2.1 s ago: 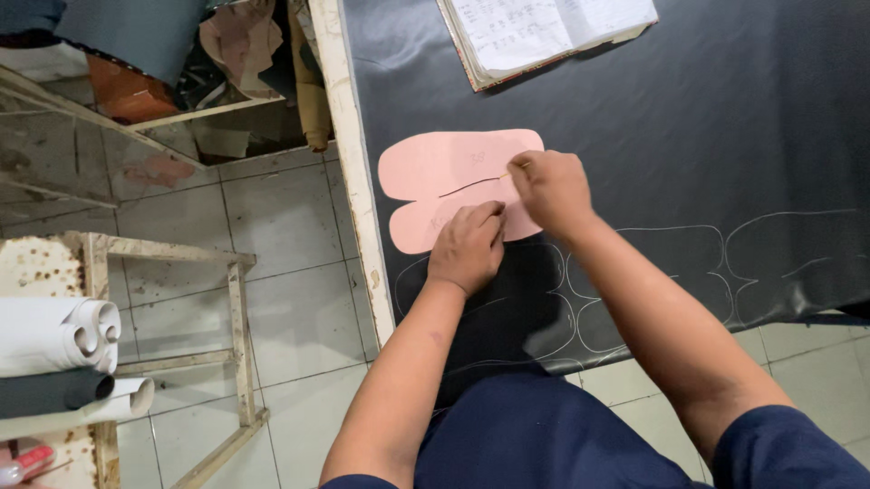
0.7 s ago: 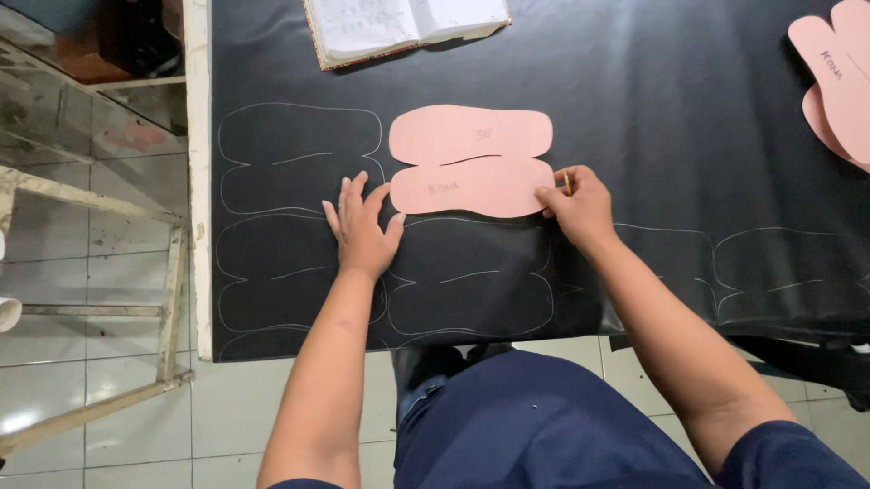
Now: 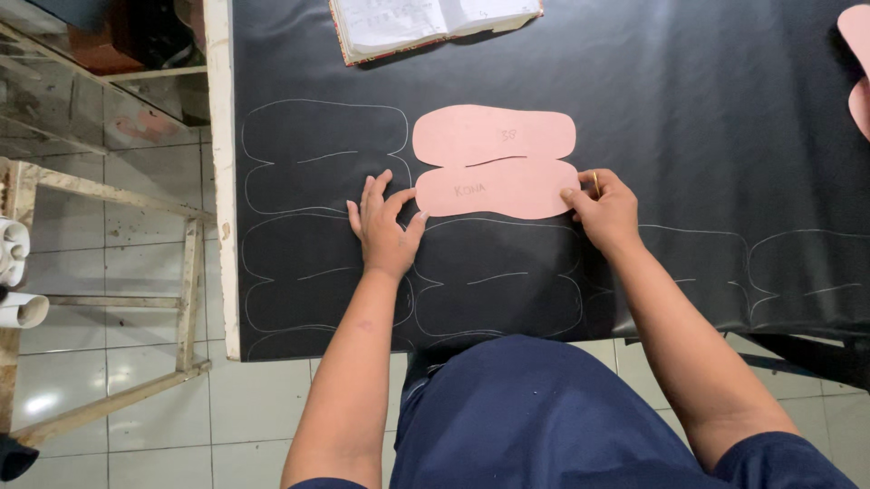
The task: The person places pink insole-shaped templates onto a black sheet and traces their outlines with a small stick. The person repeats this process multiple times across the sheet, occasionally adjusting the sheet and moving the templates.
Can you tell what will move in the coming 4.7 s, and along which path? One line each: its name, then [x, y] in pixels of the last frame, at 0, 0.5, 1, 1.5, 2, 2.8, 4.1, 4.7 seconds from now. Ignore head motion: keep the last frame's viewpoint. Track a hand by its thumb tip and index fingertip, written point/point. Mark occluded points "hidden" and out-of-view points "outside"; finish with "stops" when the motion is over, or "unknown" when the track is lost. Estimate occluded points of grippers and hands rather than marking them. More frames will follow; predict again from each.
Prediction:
small thin tracing stick: [595, 182] [595, 183] [593, 185] [509, 192] [421, 199] hidden [591, 186] [463, 218]
left hand: [426, 217]/[416, 196] [426, 216]/[416, 196] [425, 216]/[415, 196] [511, 236]/[501, 201] [511, 232]/[510, 207] [497, 227]/[505, 203] [503, 217]/[501, 208] [493, 155]/[500, 190]
right hand: [565, 189]/[575, 180] [565, 188]/[575, 181] [564, 191]/[576, 187] [510, 163]/[513, 160] [415, 195]/[419, 194] [409, 116]/[411, 115] [586, 190]/[587, 186] [463, 227]/[460, 220]

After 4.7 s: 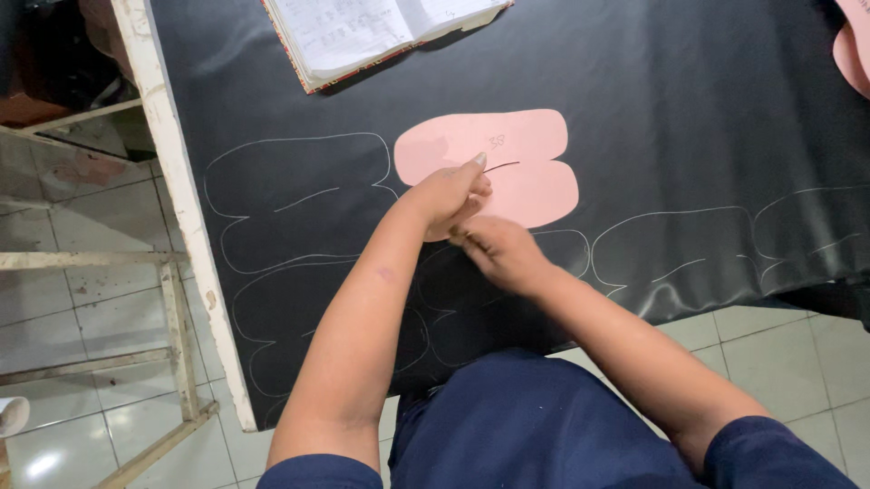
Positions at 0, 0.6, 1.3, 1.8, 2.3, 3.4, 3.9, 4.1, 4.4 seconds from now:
pink double-insole template marked 38: [487, 171] [488, 172] [491, 170] [488, 173] [497, 179] [638, 150] stops
small thin tracing stick: [462, 234] [509, 181] [489, 182] [566, 160] hidden [739, 154] stops
left hand: [479, 159]/[491, 192] [478, 231]/[488, 208] [479, 233]/[488, 212] [478, 238]/[490, 204] [475, 232]/[482, 197] [567, 215]/[556, 195] stops
right hand: [463, 243]/[459, 236] [511, 179]/[509, 176] [480, 184]/[480, 180] [576, 157]/[571, 159] [567, 203]/[579, 201] [708, 166]/[713, 156] stops

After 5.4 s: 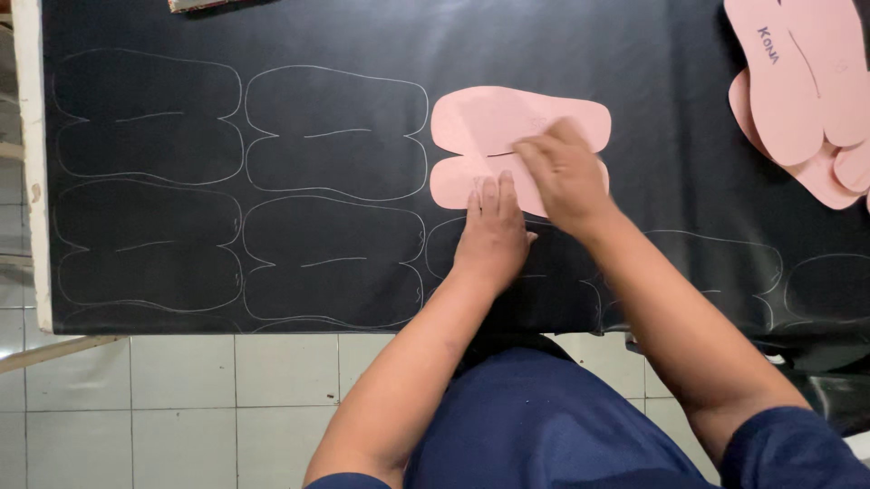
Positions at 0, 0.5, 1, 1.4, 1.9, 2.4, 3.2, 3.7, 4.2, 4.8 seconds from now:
pink double-insole template marked 38: [521, 152] [521, 150] [523, 152] [521, 151] [520, 151] [520, 152] [520, 154] [520, 151] [519, 153] [501, 155]
small thin tracing stick: hidden hidden hidden hidden [631, 127] [620, 198] [499, 202] [504, 155] [632, 139] hidden
pile of pink insole templates: [813, 98] [813, 98] [813, 98] [813, 98] [813, 98] [813, 98] [813, 98] [813, 98] [813, 98] [867, 98]
left hand: [534, 237]/[511, 192] [534, 240]/[515, 208] [531, 243]/[509, 189] [529, 242]/[511, 190] [525, 242]/[519, 190] [524, 206]/[518, 198] [493, 158]/[505, 173] [491, 205]/[503, 180] [489, 194]/[481, 167] [475, 205]/[440, 164]
right hand: [524, 153]/[522, 151] [428, 167]/[432, 165] [443, 130]/[446, 130] [484, 80]/[491, 76] [617, 130]/[622, 126] [614, 196]/[616, 191] [491, 205]/[490, 199] [509, 155]/[504, 151] [638, 142]/[633, 134] [743, 147]/[776, 115]

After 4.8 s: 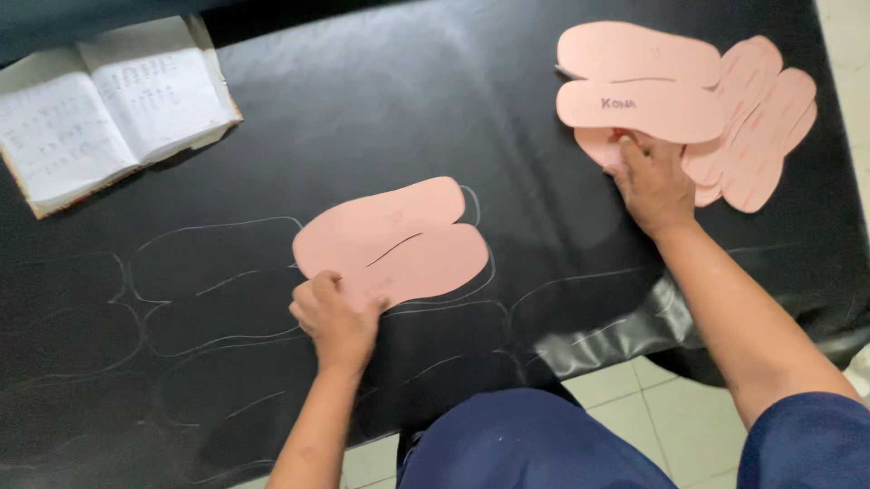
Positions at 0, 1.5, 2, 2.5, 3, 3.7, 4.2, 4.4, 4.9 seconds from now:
pink double-insole template marked 38: [391, 247] [561, 212] [559, 213] [559, 213] [554, 213] [552, 208] [558, 209] stops
pile of pink insole templates: [687, 115] [741, 61] stops
left hand: [381, 300]/[336, 275] [498, 282]/[487, 253] [495, 283]/[484, 255] [494, 282]/[485, 255] [500, 278]/[507, 255] [598, 291]/[584, 264] [599, 279]/[582, 250] [594, 290]/[582, 260] [582, 278]/[582, 255]
right hand: [608, 173]/[624, 141] [635, 229]/[645, 226] [634, 230]/[646, 231] [634, 229]/[646, 230] [630, 230]/[646, 230] [542, 263]/[535, 261] [496, 267]/[492, 263] [509, 230]/[508, 227] [479, 187]/[476, 185]

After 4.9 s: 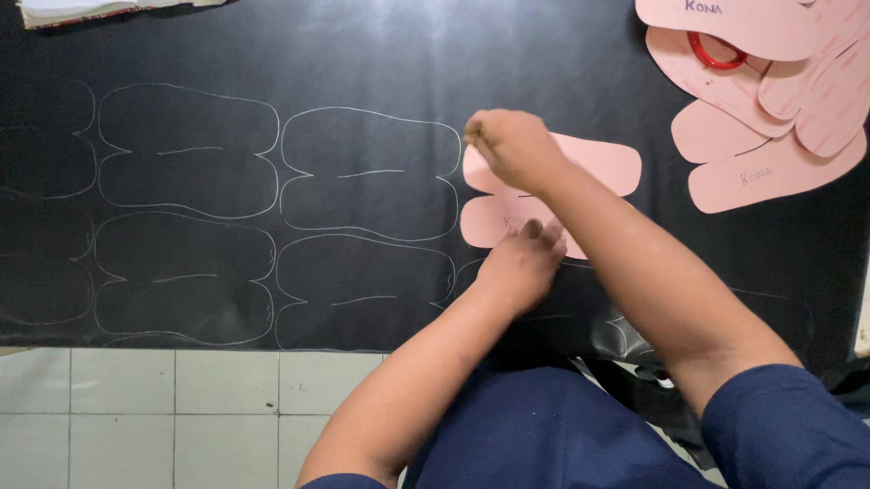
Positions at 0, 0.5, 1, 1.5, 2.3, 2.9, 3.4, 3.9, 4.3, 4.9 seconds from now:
pink double-insole template marked 38: [551, 194] [548, 195] [549, 191] [549, 196] [551, 196] [548, 197] [549, 193] [551, 194] [545, 197] [720, 212]
small thin tracing stick: hidden [647, 148] [636, 203] [583, 262] [560, 203] [578, 202] [799, 220] [789, 105] [652, 223] [818, 253]
pile of pink insole templates: [764, 57] [764, 57] [764, 57] [764, 57] [764, 57] [764, 57] [764, 57] outside [737, 43] [737, 43]
pink double-insole template marked KONA: [763, 153] [763, 153] [763, 153] [763, 153] [763, 153] [763, 153] [763, 153] [745, 76] [731, 86] [731, 86]
left hand: [549, 267]/[556, 244] [552, 247]/[564, 231] [542, 228]/[568, 229] [521, 227]/[558, 224] [519, 248]/[538, 229] [512, 246]/[534, 227] [511, 234]/[530, 211] [521, 244]/[532, 213] [521, 241]/[528, 211] [624, 256]/[627, 211]
right hand: [472, 137]/[471, 136] [630, 149]/[630, 147] [633, 208]/[631, 204] [576, 267]/[581, 259] [559, 203]/[553, 201] [569, 201]/[568, 200] [784, 211]/[779, 203] [765, 102]/[768, 90] [621, 220]/[625, 220] [783, 257]/[786, 231]

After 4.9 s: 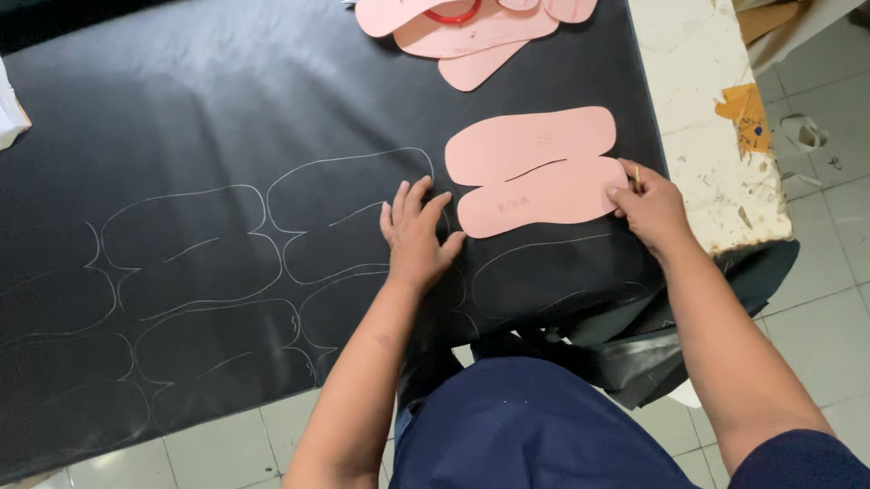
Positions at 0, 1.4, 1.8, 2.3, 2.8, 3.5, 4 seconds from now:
small thin tracing stick: [638, 178] [625, 180] [558, 188] [456, 199] [456, 211] [547, 158] [611, 120]
left hand: [462, 239]/[447, 199] [462, 253]/[455, 220] [495, 245]/[499, 232] [522, 255]/[524, 226] [521, 255]/[526, 234] [517, 252]/[526, 223] [514, 250]/[525, 218]
right hand: [610, 191]/[609, 166] [599, 199]/[610, 180] [590, 194]/[602, 176] [456, 206]/[455, 199] [455, 212]/[459, 208] [448, 148]/[452, 143] [607, 121]/[605, 120]

